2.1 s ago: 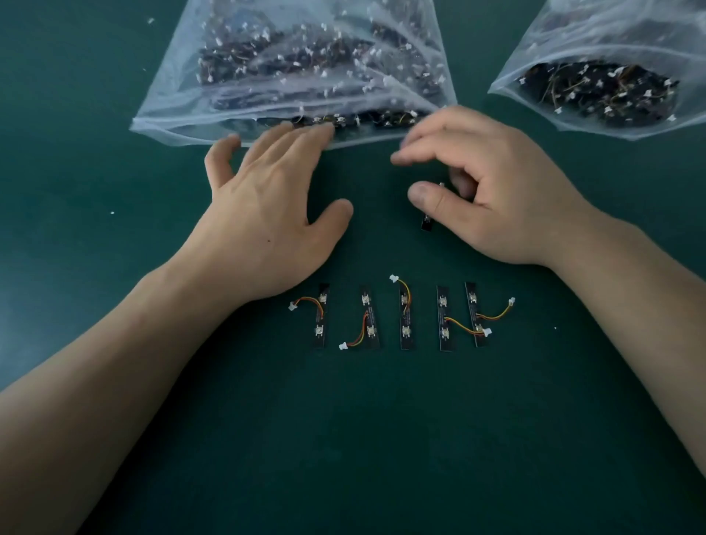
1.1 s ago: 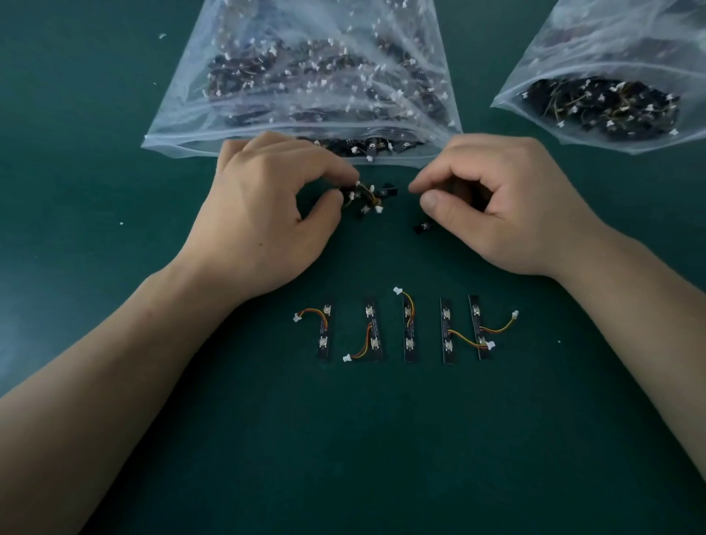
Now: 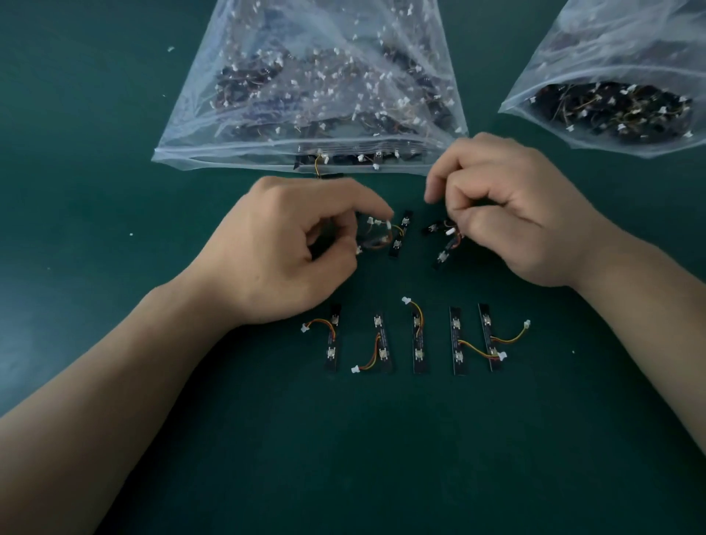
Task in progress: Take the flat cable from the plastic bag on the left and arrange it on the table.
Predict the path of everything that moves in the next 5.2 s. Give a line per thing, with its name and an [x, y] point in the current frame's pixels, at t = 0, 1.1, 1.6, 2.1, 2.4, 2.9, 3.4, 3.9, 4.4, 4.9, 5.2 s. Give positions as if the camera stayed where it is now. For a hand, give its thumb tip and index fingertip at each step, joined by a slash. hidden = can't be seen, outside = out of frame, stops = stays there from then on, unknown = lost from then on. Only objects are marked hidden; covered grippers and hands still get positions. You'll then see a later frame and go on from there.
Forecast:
black flat cable with orange wire: [451, 245] [411, 255] [411, 255] [411, 255] [411, 255] [440, 255] [444, 251] [423, 244] [442, 256] [434, 250] [428, 249]
black flat cable with orange wire: [402, 233] [402, 233] [402, 233] [402, 233] [402, 233] [402, 233] [402, 233] [397, 221] [403, 217] [405, 225] [405, 225]
black flat cable with orange wire: [373, 242] [379, 255] [379, 255] [379, 255] [379, 255] [379, 255] [389, 257] [372, 232] [359, 246] stops
black flat cable with orange wire: hidden [359, 208] [346, 212] [364, 231] [368, 238] [372, 231] [372, 231] hidden hidden hidden hidden
left hand: [339, 237]/[380, 216] [340, 217]/[345, 212] [331, 202]/[339, 207] [340, 217]/[365, 203] [343, 224]/[373, 224] [342, 228]/[373, 223] [382, 262]/[357, 265] [359, 230]/[356, 224] [381, 247]/[393, 232] [386, 256]/[395, 247] [392, 252]/[409, 242]
right hand: [460, 216]/[474, 232] [463, 212]/[425, 203] [473, 187]/[435, 194] [463, 186]/[432, 194] [425, 231]/[426, 226] [455, 244]/[459, 254] [456, 241]/[470, 250] [426, 245]/[437, 235] [444, 251]/[454, 258] [427, 248]/[435, 247] [423, 248]/[430, 243]

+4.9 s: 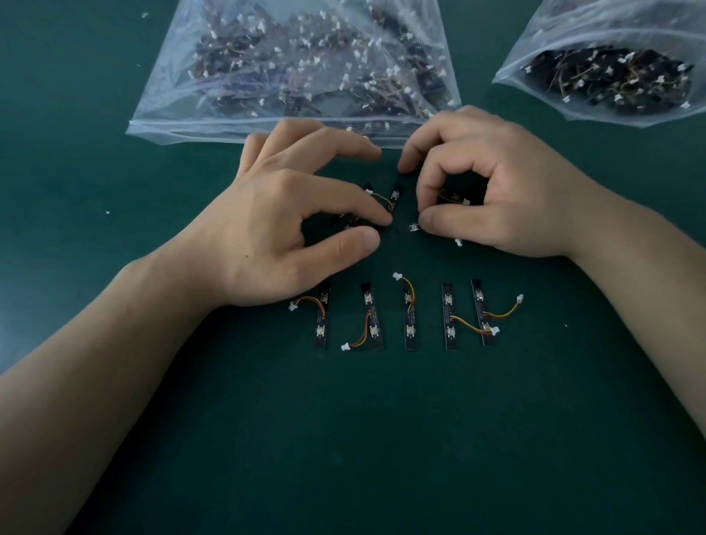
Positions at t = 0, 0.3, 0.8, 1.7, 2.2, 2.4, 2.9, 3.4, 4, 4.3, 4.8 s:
black flat cable with orange wire: [455, 199] [455, 199] [449, 195] [478, 211] [444, 221] [434, 218] [457, 228] [456, 227] [464, 241] stops
black flat cable with orange wire: [425, 226] [419, 225] [417, 222] [411, 213] [414, 228] [415, 231] [417, 233] [416, 235] [422, 233] [423, 234] [433, 236]
left hand: [375, 230]/[385, 223] [381, 225]/[399, 217] [383, 222]/[399, 224] [379, 223]/[388, 216] [405, 207]/[402, 227] [405, 213]/[407, 230] [429, 201]/[432, 196] [423, 223]/[429, 218] [398, 163]/[392, 186] [419, 200]/[414, 223] [426, 221]/[425, 240]
right hand: [417, 223]/[426, 222] [414, 223]/[421, 218] [475, 195]/[421, 196] [489, 203]/[467, 210] [453, 213]/[433, 211] [444, 205]/[426, 199] [465, 216]/[444, 221] [447, 208]/[447, 208] [456, 206]/[451, 206] [478, 197]/[455, 208] [460, 218]/[458, 218]

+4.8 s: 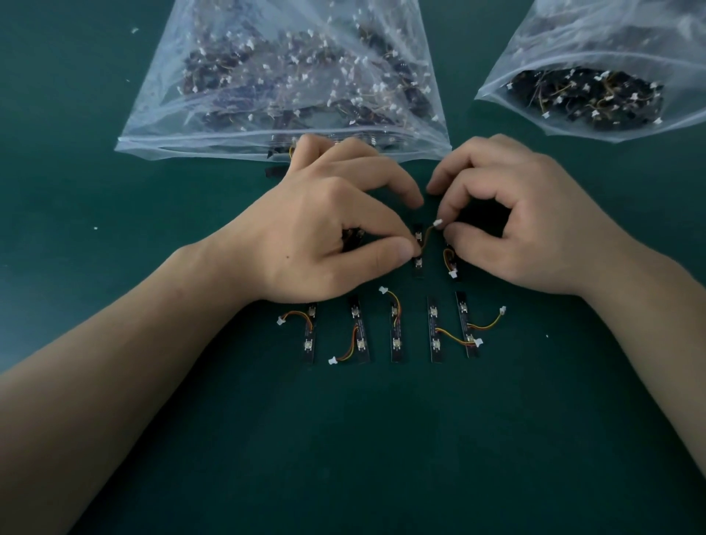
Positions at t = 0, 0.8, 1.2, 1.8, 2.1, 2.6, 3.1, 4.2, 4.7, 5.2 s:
black flat cable with orange wire: [374, 220] [374, 220] [367, 216] [385, 232] [388, 233] [389, 247] [393, 252] stops
black flat cable with orange wire: [337, 224] [337, 224] [337, 224] [337, 224] [337, 224] [337, 224] [337, 224] [343, 223] [343, 235] [359, 242]
left hand: [411, 236]/[412, 253] [346, 194]/[379, 188] [364, 227]/[390, 210] [368, 233]/[398, 209] [370, 222]/[384, 222] [384, 223]/[382, 223] [392, 231]/[390, 217] [321, 226]/[366, 217] [315, 218]/[342, 212] [339, 243]/[364, 218]
right hand: [445, 232]/[443, 232] [456, 232]/[434, 213] [481, 229]/[438, 204] [490, 212]/[442, 166] [486, 207]/[441, 165] [483, 199]/[441, 166] [477, 192]/[442, 165] [480, 192]/[442, 166] stops

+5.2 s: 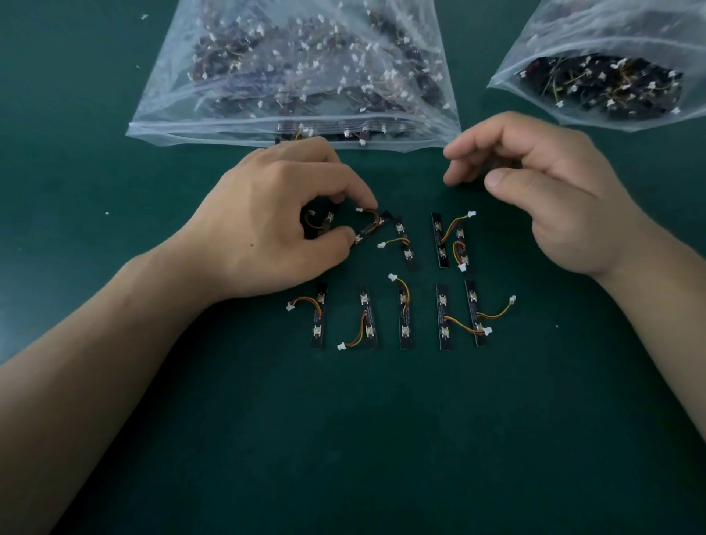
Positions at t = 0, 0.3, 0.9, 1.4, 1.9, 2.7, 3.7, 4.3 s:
black flat cable with orange wire: [368, 228] [353, 223] [366, 229] [368, 241] stops
black flat cable with orange wire: [327, 223] [327, 223] [327, 223] [328, 223] [329, 223] [336, 239] [315, 231] [328, 240]
left hand: [348, 230]/[373, 206] [334, 236]/[392, 202] [369, 234]/[371, 210] [305, 222]/[364, 197] [328, 224]/[369, 205] [323, 244]/[371, 202] [350, 230]/[376, 195] [299, 244]/[370, 203]

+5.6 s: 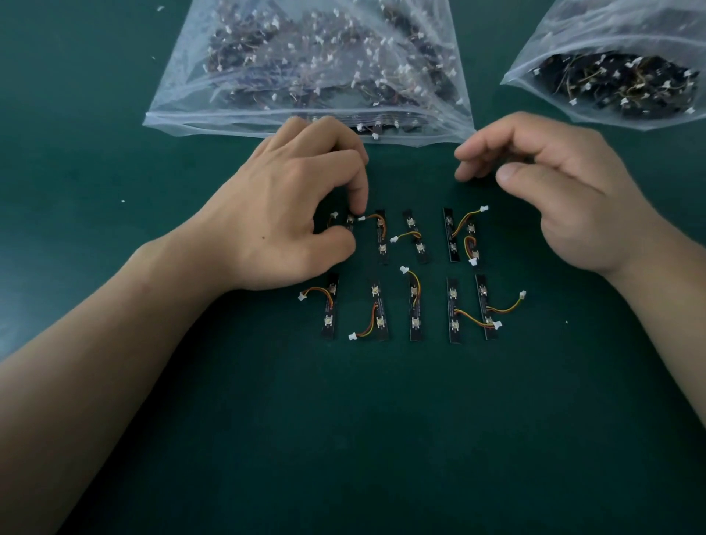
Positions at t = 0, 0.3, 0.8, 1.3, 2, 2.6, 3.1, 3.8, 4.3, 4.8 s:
bunch of black flat cables: [416, 309] [416, 309] [416, 309] [416, 309] [416, 309] [416, 309] [416, 309] [416, 309] [395, 280] [393, 271]
left hand: [344, 235]/[356, 215] [342, 234]/[351, 215] [303, 165]/[298, 177] [297, 151]/[311, 159] [303, 152]/[319, 160] [313, 165]/[319, 162] [280, 208]/[308, 197] [313, 283]/[327, 220] [354, 252]/[350, 229] [366, 324]/[356, 236]
right hand: [502, 174]/[461, 159] [502, 174]/[461, 159] [509, 154]/[479, 148] [501, 162]/[492, 152] [502, 161]/[492, 154] [498, 163]/[491, 156] [506, 225]/[511, 221] [512, 303]/[487, 236] [422, 281]/[426, 250] [424, 334]/[421, 251]

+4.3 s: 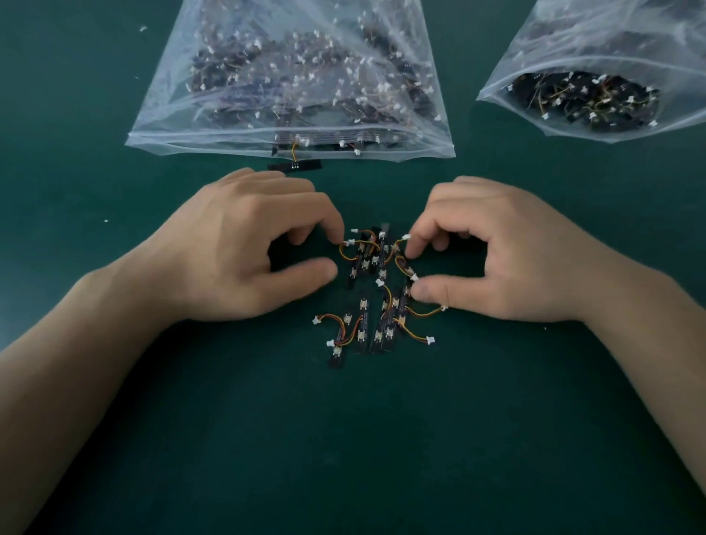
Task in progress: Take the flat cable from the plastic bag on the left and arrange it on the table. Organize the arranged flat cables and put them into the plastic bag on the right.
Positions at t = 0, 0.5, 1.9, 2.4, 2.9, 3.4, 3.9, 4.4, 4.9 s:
bunch of black flat cables: [379, 292] [378, 284] [409, 244] [408, 234] [503, 157] [507, 155] [488, 182] [517, 136] [521, 133]
smaller clear zip bag of cables: [592, 72] [592, 72] [592, 72] [592, 72] [592, 72] [592, 72] [599, 85] [603, 80] [601, 74]
left hand: [338, 266]/[335, 244] [351, 338]/[340, 251] [365, 241]/[371, 229] [358, 247]/[371, 229] [358, 248]/[369, 235] stops
right hand: [405, 293]/[409, 262] [408, 346]/[405, 263] [375, 259]/[385, 223] [394, 236]/[422, 239] [491, 161]/[522, 182] [495, 161]/[526, 180] [476, 188]/[503, 195] [500, 138]/[537, 167] [512, 131]/[536, 127]

